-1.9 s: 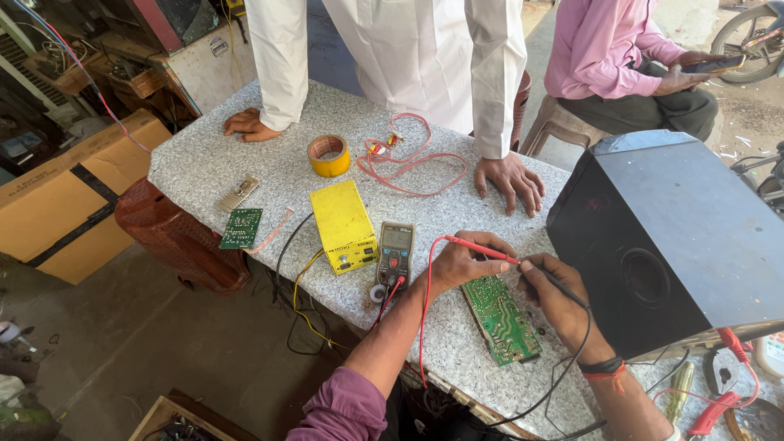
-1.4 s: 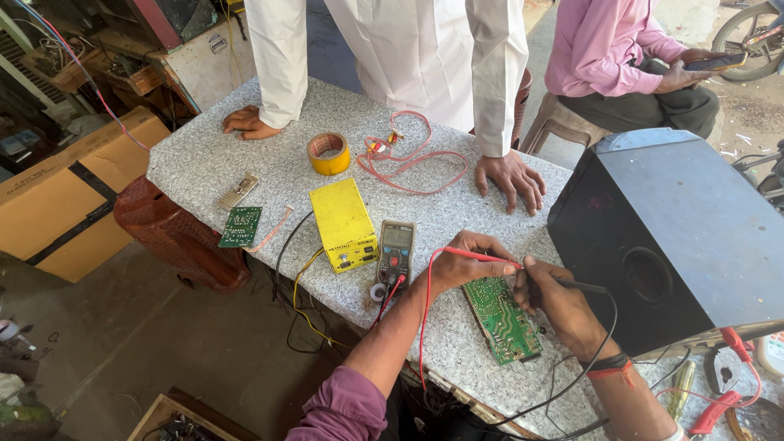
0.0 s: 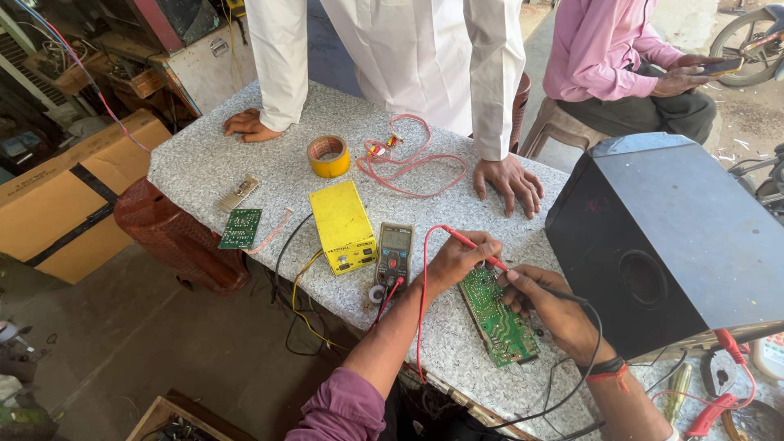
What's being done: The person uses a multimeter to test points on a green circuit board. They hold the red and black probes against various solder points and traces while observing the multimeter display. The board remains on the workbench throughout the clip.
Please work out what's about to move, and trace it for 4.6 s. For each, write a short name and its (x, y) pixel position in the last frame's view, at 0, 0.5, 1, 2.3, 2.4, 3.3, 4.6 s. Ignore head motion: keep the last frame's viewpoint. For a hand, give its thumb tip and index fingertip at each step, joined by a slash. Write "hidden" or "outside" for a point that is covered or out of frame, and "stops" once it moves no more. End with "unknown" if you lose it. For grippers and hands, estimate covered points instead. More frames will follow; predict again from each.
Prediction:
red multimeter probe: (478, 250) (491, 248) (522, 223) (497, 236) (489, 232) (504, 235) (503, 248)
black multimeter probe: (554, 292) (574, 288) (578, 273) (565, 295) (560, 296) (599, 299) (580, 294)
left hand: (498, 245)/(496, 262) (450, 209)/(483, 241) (443, 218)/(490, 240) (485, 234)/(509, 243) (482, 225)/(503, 234) (505, 221)/(525, 222) (514, 233)/(528, 242)
right hand: (514, 274)/(499, 287) (529, 265)/(514, 275) (560, 249)/(541, 254) (521, 274)/(514, 289) (519, 276)/(509, 287) (596, 266)/(549, 286) (568, 258)/(526, 279)

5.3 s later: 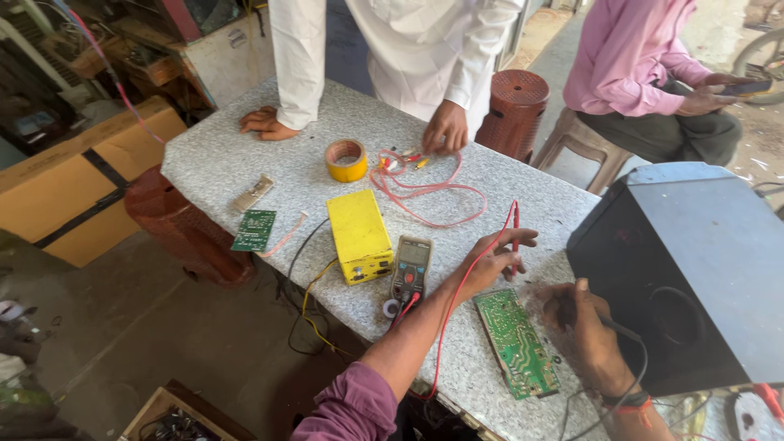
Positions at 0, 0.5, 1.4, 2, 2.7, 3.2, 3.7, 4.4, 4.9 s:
red multimeter probe: (516, 239) (523, 265) (527, 261) (528, 266) (521, 265) (512, 255) (511, 262) stops
black multimeter probe: (606, 322) (573, 314) (569, 300) (582, 312) (575, 316) (563, 306) (569, 318) stops
left hand: (518, 259)/(535, 234) (528, 272)/(541, 264) (534, 273)/(545, 272) (528, 249)/(541, 243) (530, 281)/(542, 263) (524, 269)/(529, 253) (526, 276)/(527, 264) (529, 290)/(527, 273) (528, 290)/(524, 275)
right hand: (584, 281)/(541, 300) (542, 293)/(531, 301) (544, 287)/(541, 290) (549, 289)/(546, 293) (542, 293)/(545, 299) (545, 291)/(552, 276) (540, 293)/(539, 291) (530, 301)/(536, 293) (530, 302)/(535, 295)

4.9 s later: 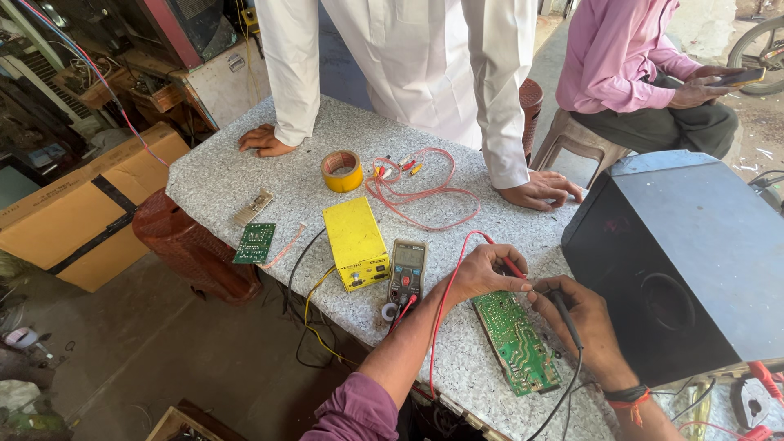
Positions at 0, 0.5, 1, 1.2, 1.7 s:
black multimeter probe: (565, 317) (563, 305) (580, 397) outside hidden
right hand: (530, 300)/(535, 293) (545, 295)/(549, 273) (555, 359)/(574, 346) (562, 400)/(585, 395) outside

